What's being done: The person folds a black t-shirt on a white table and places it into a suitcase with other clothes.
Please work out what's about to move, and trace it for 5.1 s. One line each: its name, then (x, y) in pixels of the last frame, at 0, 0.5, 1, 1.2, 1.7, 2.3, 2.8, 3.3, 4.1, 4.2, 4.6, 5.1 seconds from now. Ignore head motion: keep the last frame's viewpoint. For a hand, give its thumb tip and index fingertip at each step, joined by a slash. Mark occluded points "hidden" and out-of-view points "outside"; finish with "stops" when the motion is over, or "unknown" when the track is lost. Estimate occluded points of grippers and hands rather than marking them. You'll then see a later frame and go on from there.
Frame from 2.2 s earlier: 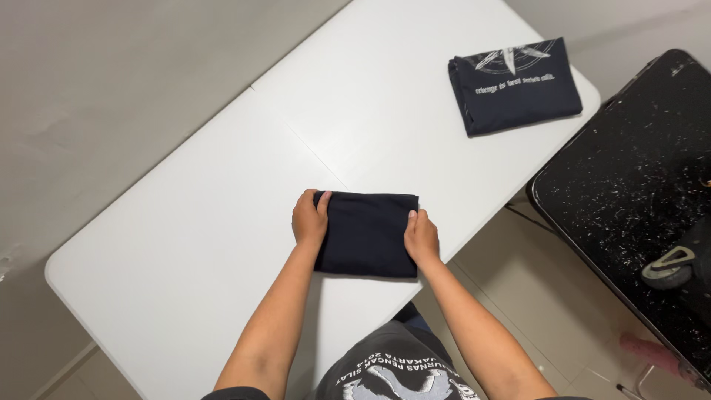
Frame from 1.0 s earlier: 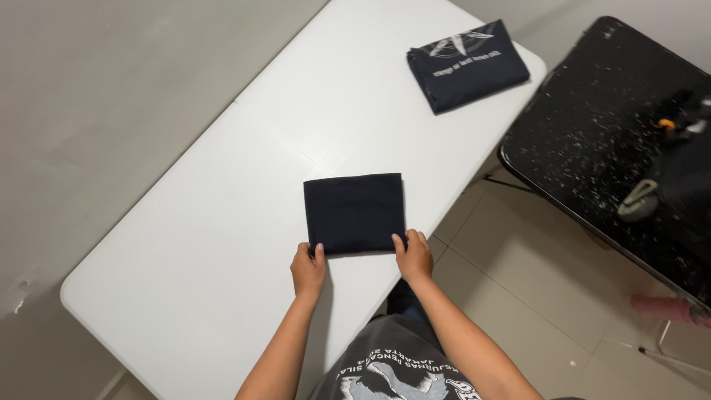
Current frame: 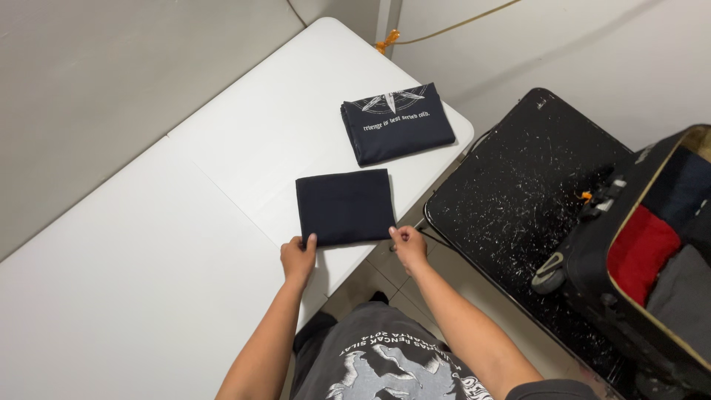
plain black folded t-shirt: (345, 208) (345, 216) (344, 223) (344, 223) (344, 219) (335, 223) (339, 227) (351, 227) (364, 183) (366, 172) (311, 219) (321, 191)
left hand: (313, 235)/(304, 241) (318, 225)/(298, 228) (308, 216)/(298, 230) (303, 217)/(298, 228) (293, 197)/(292, 213) (290, 204)/(280, 219) (305, 258)/(302, 267) (318, 237)/(318, 251) (334, 188)/(325, 182) (336, 179)/(325, 172) (284, 226)/(267, 226) (402, 170)/(398, 130)
right hand: (391, 229)/(395, 236) (381, 221)/(395, 216) (385, 214)/(392, 216) (389, 207)/(393, 208) (393, 189)/(397, 194) (375, 203)/(386, 205) (390, 251)/(391, 254) (392, 237)/(390, 237) (404, 184)/(398, 170) (407, 174)/(402, 160) (390, 189)/(390, 190) (421, 147)/(424, 158)

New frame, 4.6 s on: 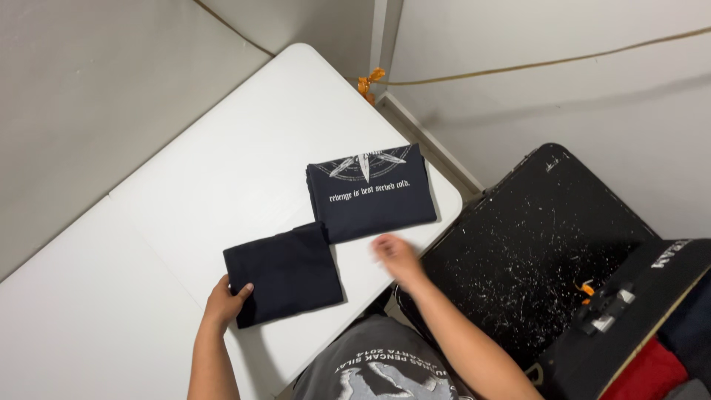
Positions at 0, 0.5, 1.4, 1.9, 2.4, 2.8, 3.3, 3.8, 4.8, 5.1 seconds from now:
plain black folded t-shirt: (284, 274) (291, 256) (291, 256) (291, 256) (291, 256) (291, 256) (291, 256) (291, 256) (315, 285) (383, 303)
black folded t-shirt with white print: (371, 192) (368, 185) (557, 378) outside outside outside outside outside stops
left hand: (253, 284)/(237, 278) (386, 232)/(384, 187) (526, 304)/(498, 250) outside outside/(608, 376) outside/(584, 374) outside/(599, 386) (512, 341)/(514, 315) (293, 297)/(275, 302) (364, 301)/(363, 291)
right hand: (372, 249)/(375, 245) (415, 196)/(419, 205) (562, 344)/(524, 299) outside outside outside (636, 347)/(656, 327) (682, 386)/outside (369, 292)/(376, 296) (452, 292)/(453, 291)

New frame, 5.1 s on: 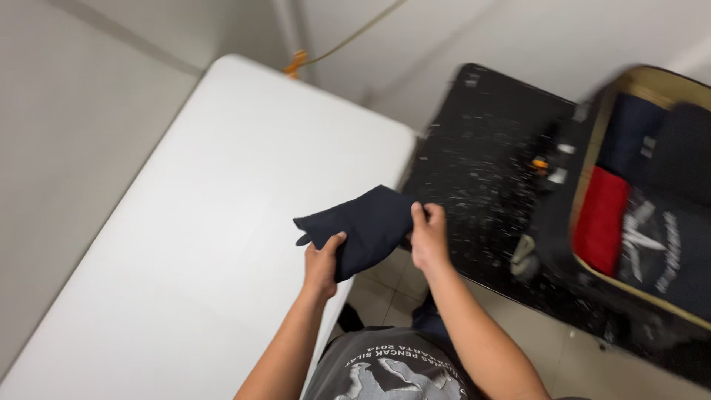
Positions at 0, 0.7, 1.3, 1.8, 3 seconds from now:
plain black folded t-shirt: (359, 229) (706, 148) (584, 190) (621, 179) (621, 179)
left hand: (343, 235)/(342, 232) (629, 198)/(600, 188) (597, 228)/(585, 227) (587, 222)/(574, 205) (596, 207)/(594, 206)
right hand: (417, 204)/(420, 205) (695, 161)/(661, 149) (584, 195)/(577, 191) outside outside

